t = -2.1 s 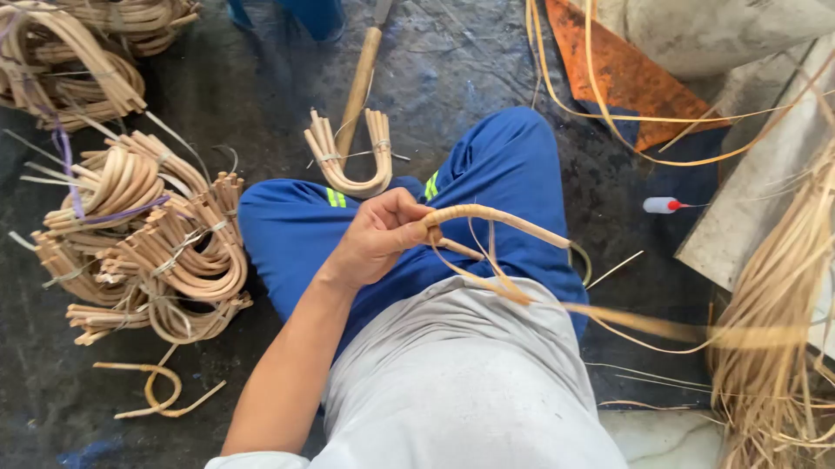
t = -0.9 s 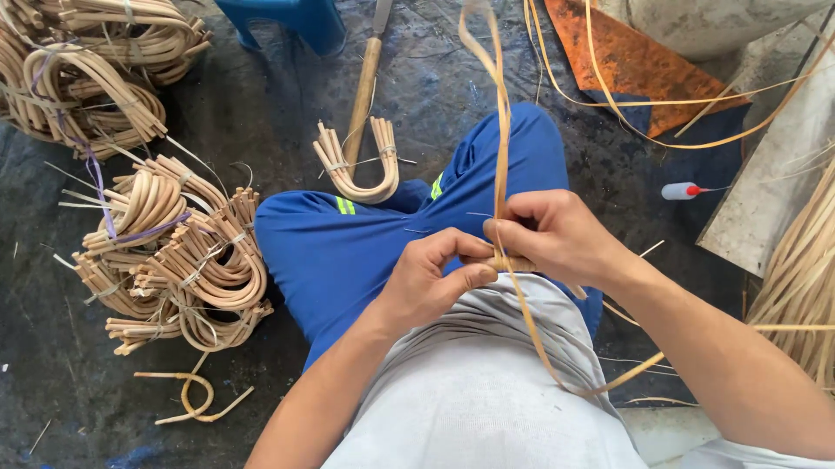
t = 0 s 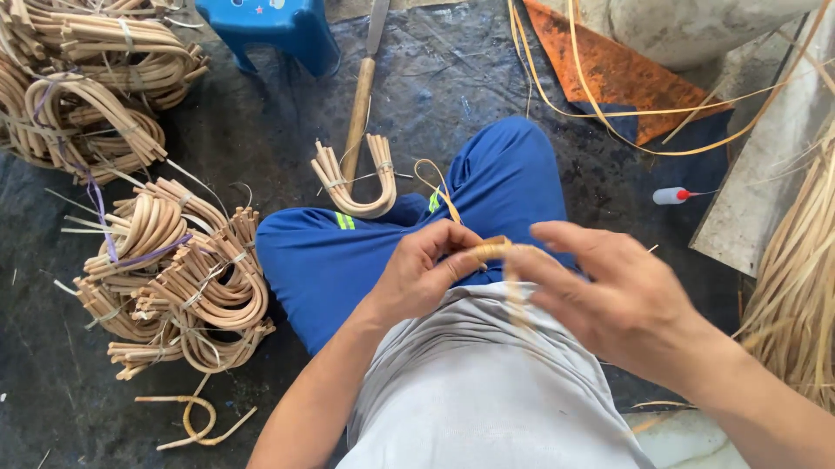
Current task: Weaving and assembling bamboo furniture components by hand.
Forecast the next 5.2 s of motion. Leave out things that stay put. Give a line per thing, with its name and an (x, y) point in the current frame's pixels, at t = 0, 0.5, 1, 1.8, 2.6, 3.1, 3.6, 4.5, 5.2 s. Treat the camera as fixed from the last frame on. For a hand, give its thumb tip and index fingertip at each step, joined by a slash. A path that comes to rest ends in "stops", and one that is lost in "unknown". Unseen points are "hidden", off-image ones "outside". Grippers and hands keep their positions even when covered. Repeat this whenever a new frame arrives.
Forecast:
U-shaped rattan cane: (485, 251) (452, 215) (487, 224) (510, 264) (483, 221) (452, 215) (526, 296) (471, 327) (428, 277)
long flat rattan binding strip: (519, 313) (621, 249) (630, 286) (495, 206) (486, 171) (599, 302) (499, 248) (504, 262) (462, 232)
left hand: (477, 258)/(481, 249) (424, 236)/(431, 228) (459, 242)/(464, 233) (494, 274)/(485, 260) (460, 238)/(467, 228) (429, 239)/(434, 231) (491, 318)/(500, 296) (456, 343)/(464, 311) (428, 290)/(432, 267)
right hand: (538, 291)/(527, 239) (802, 235)/(786, 244) (733, 304)/(744, 292) (486, 233)/(493, 251) (498, 255)/(498, 255) (727, 255)/(735, 241) (521, 318)/(506, 287) (486, 341)/(488, 325) (459, 285)/(447, 267)

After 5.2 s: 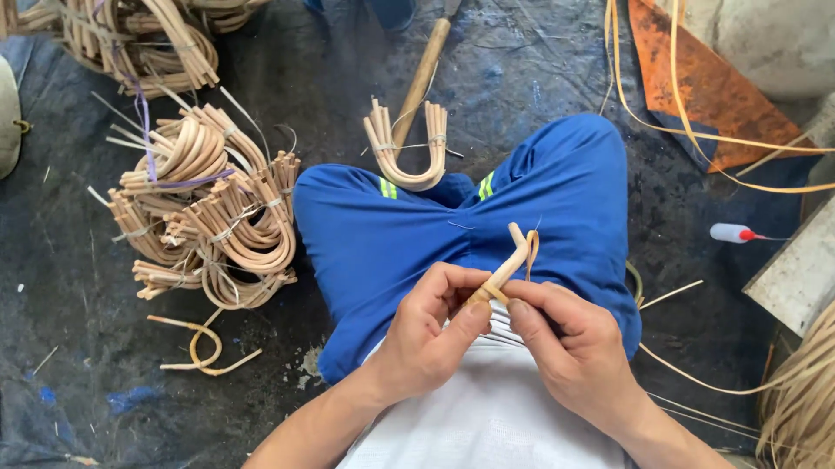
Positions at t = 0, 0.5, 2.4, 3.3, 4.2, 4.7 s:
U-shaped rattan cane: (484, 294) (483, 273) (520, 255) (473, 256) (463, 239) (467, 249)
long flat rattan binding strip: (531, 254) (526, 258) (639, 341) (653, 317) (659, 337) (735, 302)
left hand: (484, 309)/(490, 284) (474, 285)/(475, 271) (507, 274)/(511, 264) (462, 269)/(463, 252) (445, 233)/(459, 232) (454, 248)/(462, 244)
right hand: (518, 309)/(505, 287) (501, 311)/(488, 292) (787, 434)/(804, 371) (500, 284)/(487, 267) (506, 255)/(502, 256) (492, 297)/(487, 274)

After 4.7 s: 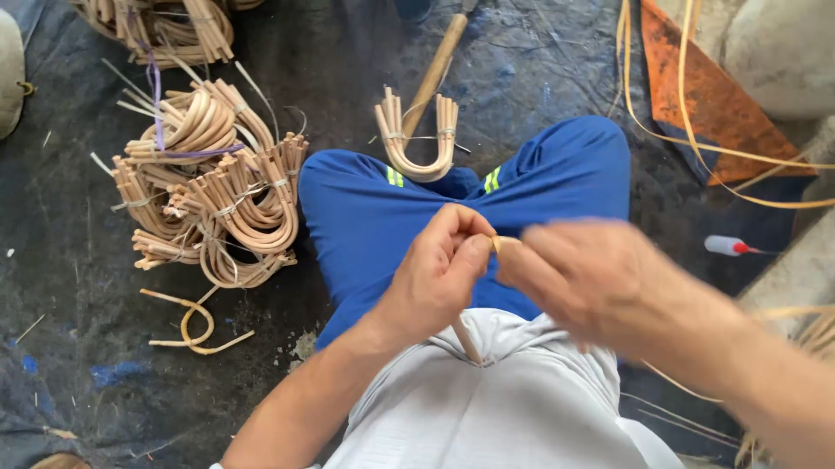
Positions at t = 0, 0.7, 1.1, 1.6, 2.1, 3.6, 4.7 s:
U-shaped rattan cane: (496, 244) (469, 240) (477, 243) (494, 270) (482, 232) (477, 251) (469, 253)
long flat rattan binding strip: (770, 314) (503, 297) (501, 298) (510, 255) (487, 275) (484, 230) (477, 198)
left hand: (484, 241)/(491, 238) (461, 259)/(457, 243) (468, 259)/(469, 247) (472, 264)/(481, 263) (461, 240)/(473, 229) (461, 257)/(472, 250) (451, 257)/(460, 254)
right hand: (520, 292)/(519, 268) (535, 344)/(523, 333) (522, 332)/(511, 338) (505, 251)/(507, 247) (525, 331)/(497, 306) (492, 220)/(489, 221) (507, 168)/(484, 157)

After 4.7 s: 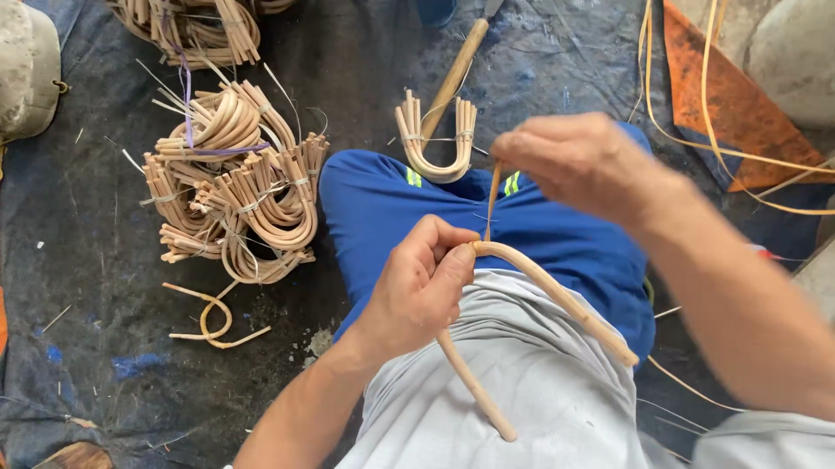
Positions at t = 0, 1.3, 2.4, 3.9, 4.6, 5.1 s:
U-shaped rattan cane: (484, 248) (465, 209) (498, 218) (489, 261) (484, 295) (480, 284)
long flat rattan binding strip: (493, 195) (493, 255) (507, 269) (664, 243) (637, 237) (643, 221)
left hand: (467, 251)/(475, 249) (448, 217)/(457, 207) (481, 238)/(486, 212) (477, 269)/(473, 251) (478, 303)/(465, 282) (460, 294)/(464, 274)
right hand: (523, 168)/(502, 156) (503, 280)/(487, 266) (501, 298)/(501, 276) (520, 284)/(526, 271) (486, 274)/(485, 279) (515, 290)/(510, 294)

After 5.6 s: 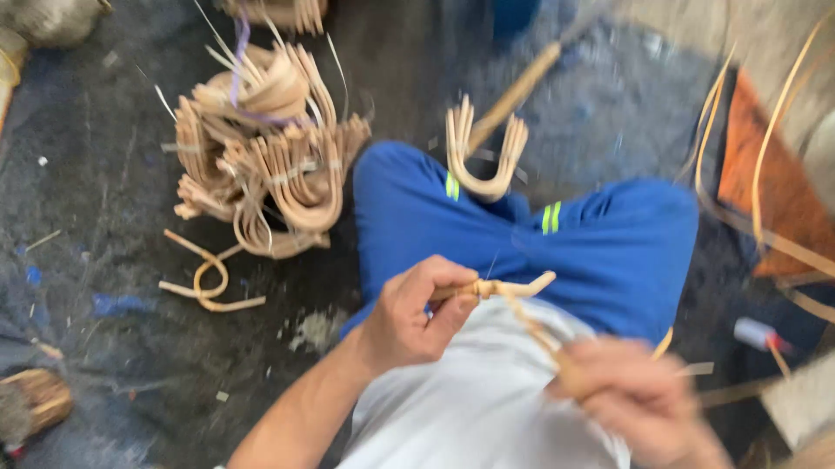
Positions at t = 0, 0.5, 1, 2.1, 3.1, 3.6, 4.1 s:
U-shaped rattan cane: (485, 288) (497, 305) (502, 321) (493, 278) (477, 272) (459, 256) (469, 283)
long flat rattan binding strip: (538, 332) (541, 359) (699, 278) (659, 285) (659, 270) (621, 294) (619, 297)
left hand: (471, 298)/(464, 277) (484, 318)/(483, 297) (498, 334)/(497, 309) (482, 283)/(499, 275) (483, 281)/(484, 260) (445, 272)/(452, 251) (451, 288)/(458, 263)
right hand: (581, 395)/(561, 377) (572, 366)/(570, 321) (530, 294)/(526, 268) (491, 298)/(486, 316) (497, 297)/(501, 288) (480, 298)/(474, 301) (479, 277)/(478, 279)

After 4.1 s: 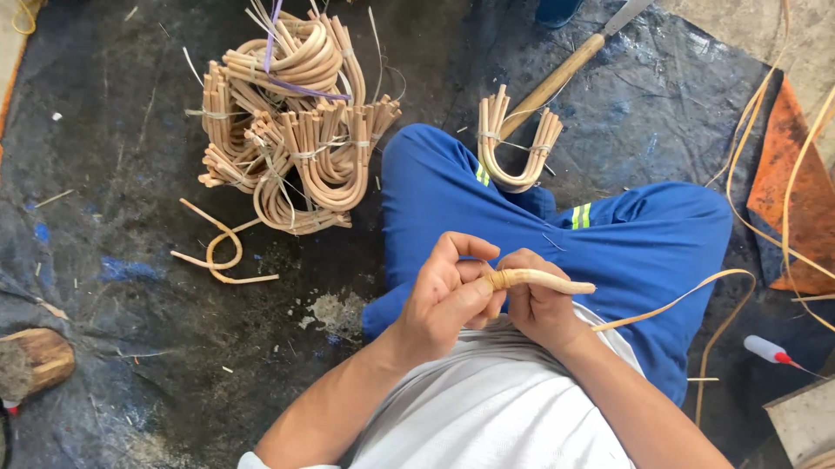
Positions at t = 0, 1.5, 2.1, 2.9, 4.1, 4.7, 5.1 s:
U-shaped rattan cane: (501, 279) (491, 294) (491, 301) (542, 271) (517, 276) (504, 268) (504, 274)
long flat rattan binding strip: (659, 310) (642, 261) (640, 271) (649, 197) (666, 313) (762, 334) (752, 122)
left hand: (482, 282)/(490, 256) (496, 305)/(480, 265) (498, 317)/(496, 294) (519, 271)/(532, 267) (503, 275)/(503, 282) (487, 269)/(500, 262) (493, 270)/(503, 265)
right hand: (505, 271)/(504, 274) (534, 319)/(515, 281) (538, 336)/(517, 306) (552, 228)/(551, 220) (555, 230)/(551, 216) (515, 273)/(509, 257) (567, 297)/(545, 257)

